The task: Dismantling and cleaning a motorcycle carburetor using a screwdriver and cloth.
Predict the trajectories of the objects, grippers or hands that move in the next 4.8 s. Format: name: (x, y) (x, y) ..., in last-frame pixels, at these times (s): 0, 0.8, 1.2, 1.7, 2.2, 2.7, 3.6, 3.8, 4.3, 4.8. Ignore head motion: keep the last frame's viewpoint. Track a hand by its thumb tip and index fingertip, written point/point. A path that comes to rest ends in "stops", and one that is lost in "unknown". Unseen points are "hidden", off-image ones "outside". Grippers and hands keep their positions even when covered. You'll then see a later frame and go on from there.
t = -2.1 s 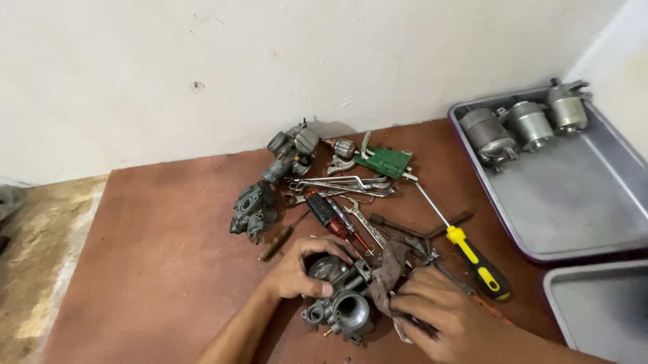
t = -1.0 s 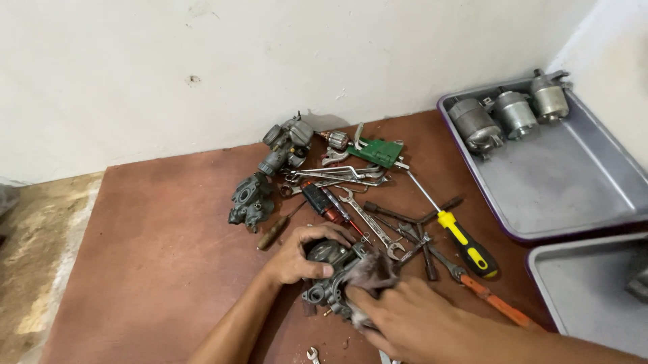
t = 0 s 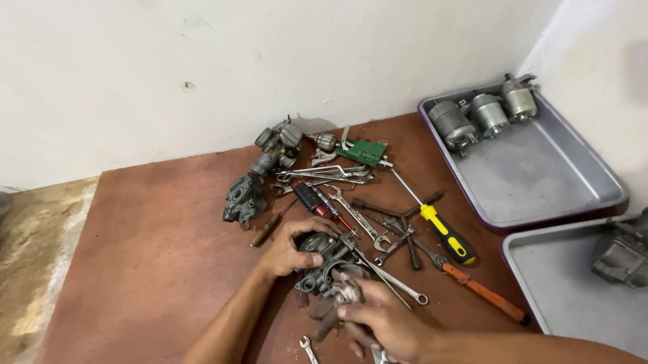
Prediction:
grey metal carburetor with flared intake: (326, 265) (326, 272) (323, 272) (328, 271) (325, 271) (324, 275) (321, 277) (321, 276) (318, 273) (325, 268)
dirty grey-brown cloth: (339, 296) (368, 267) (358, 270) (403, 225) (365, 259) (372, 267) (384, 263) (384, 262) (354, 282) (351, 285)
left hand: (318, 265)/(334, 236) (314, 265)/(332, 238) (316, 266)/(332, 236) (317, 262)/(331, 236) (316, 260)/(333, 234) (309, 266)/(332, 240) (298, 269)/(328, 245) (298, 268)/(328, 245) (308, 266)/(333, 245) (317, 262)/(336, 237)
right hand: (340, 326)/(334, 292) (390, 304)/(353, 271) (378, 315)/(350, 282) (414, 266)/(396, 239) (383, 304)/(351, 265) (402, 307)/(376, 279) (415, 299)/(388, 272) (416, 299)/(388, 271) (377, 336)/(348, 294) (341, 323)/(336, 284)

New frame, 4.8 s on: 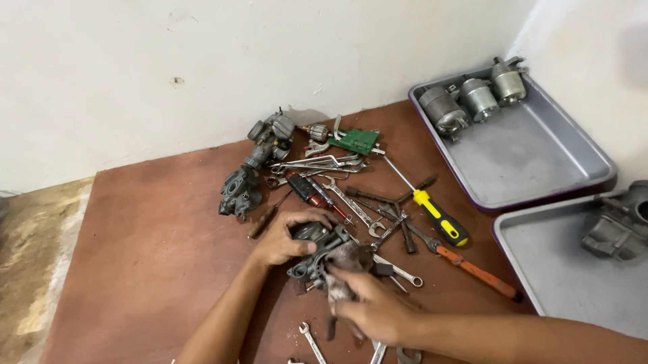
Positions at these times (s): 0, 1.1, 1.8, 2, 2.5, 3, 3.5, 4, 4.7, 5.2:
dirty grey-brown cloth: (345, 273) (368, 253) (381, 252) (376, 255) (384, 276) stops
left hand: (311, 252)/(329, 227) (309, 249)/(322, 228) (297, 253)/(323, 232) (297, 251)/(324, 232) (302, 253)/(327, 233) stops
right hand: (336, 309)/(330, 272) (388, 286)/(372, 247) (389, 247)/(389, 221) (361, 259)/(348, 217) (353, 250)/(337, 232) (351, 243)/(354, 239) (350, 241)/(356, 240) (352, 248)/(344, 232) (345, 245)/(351, 244) (352, 246)/(354, 247)

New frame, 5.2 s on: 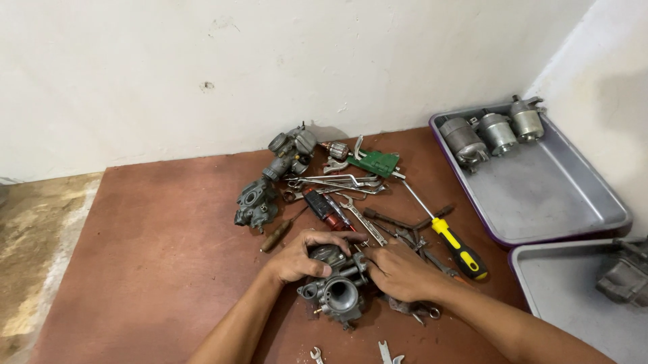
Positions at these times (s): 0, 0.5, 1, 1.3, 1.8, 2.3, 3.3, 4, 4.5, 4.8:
right hand: (373, 268)/(373, 269) (374, 266)/(378, 271) (375, 266)/(384, 274) (370, 268)/(364, 255) (372, 266)/(362, 256) (369, 261)/(370, 264) (369, 266)/(376, 273) (363, 268)/(364, 260) (367, 269)/(375, 273) (365, 267)/(357, 249)

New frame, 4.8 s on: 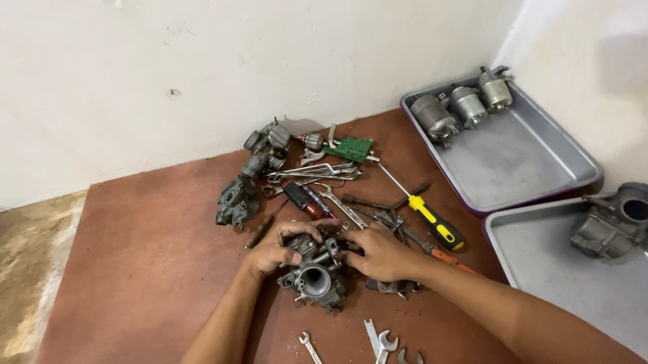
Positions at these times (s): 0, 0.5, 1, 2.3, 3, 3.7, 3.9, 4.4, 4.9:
grey metal carburetor with flared intake: (314, 271) (315, 271) (315, 271) (306, 274) (306, 273) (306, 273) (303, 273) (304, 269) (299, 262)
left hand: (295, 262)/(319, 244) (299, 263)/(322, 243) (297, 262)/(322, 243) (291, 231)/(306, 240) (291, 230)/(306, 240) (287, 230)/(322, 218) (281, 220)/(322, 213) (277, 216)/(316, 210) (279, 219)/(309, 217)
right hand: (344, 257)/(336, 239) (347, 257)/(344, 249) (347, 262)/(351, 257) (356, 237)/(354, 233) (348, 320)/(327, 242) (339, 311)/(327, 247) (339, 308)/(327, 251) (338, 297)/(313, 242) (329, 287)/(308, 229)

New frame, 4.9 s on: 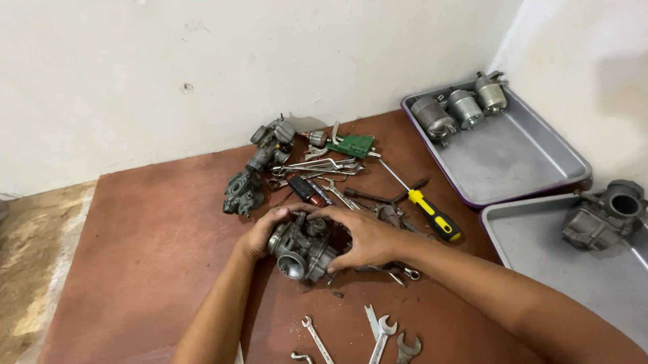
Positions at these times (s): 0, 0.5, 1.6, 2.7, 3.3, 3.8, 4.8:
grey metal carburetor with flared intake: (303, 250) (295, 251) (286, 244) (283, 255) (284, 253) (283, 251) (295, 238)
left hand: (285, 208)/(313, 209) (285, 222)/(312, 211) (270, 221)/(300, 215) (280, 210)/(290, 212) (258, 181)/(312, 202) (260, 188)/(307, 200) (287, 212)/(305, 202)
right hand: (332, 271)/(312, 218) (325, 271)/(302, 221) (313, 261)/(286, 219) (287, 269)/(281, 229) (281, 260)/(284, 225) (278, 249)/(301, 225) (299, 213)/(306, 212)

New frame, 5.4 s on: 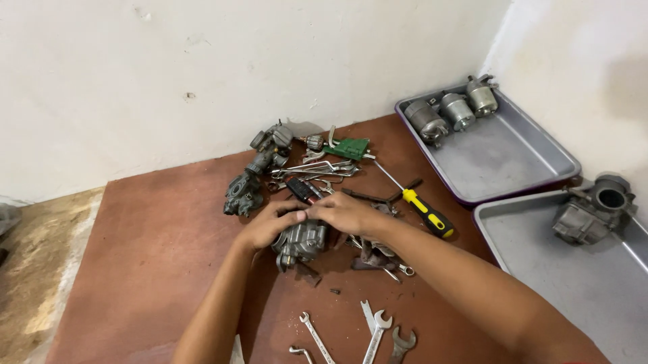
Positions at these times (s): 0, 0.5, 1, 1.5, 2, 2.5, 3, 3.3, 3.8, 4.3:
grey metal carburetor with flared intake: (300, 243) (288, 253) (278, 263) (278, 264) (270, 260) (269, 260) (273, 260) (271, 262) stops
long screwdriver with red and black handle: (308, 196) (308, 196) (308, 196) (308, 196) (308, 196) (308, 196) (308, 196) (318, 200) (328, 218) (356, 226)
left hand: (303, 215)/(310, 212) (302, 223)/(303, 223) (300, 226)/(283, 229) (308, 228)/(280, 234) (284, 221)/(276, 220) (289, 223)/(280, 213) (292, 216)/(282, 210) (292, 215)/(282, 212) (293, 219)/(280, 215) (294, 222)/(280, 210)
right hand: (307, 210)/(305, 221) (303, 249)/(297, 241) (300, 249)/(290, 243) (306, 259)/(303, 250) (292, 253)/(288, 245) (303, 251)/(301, 242) (341, 221)/(339, 219) (343, 222)/(345, 219) (337, 232)/(327, 224) (350, 233)/(324, 225)

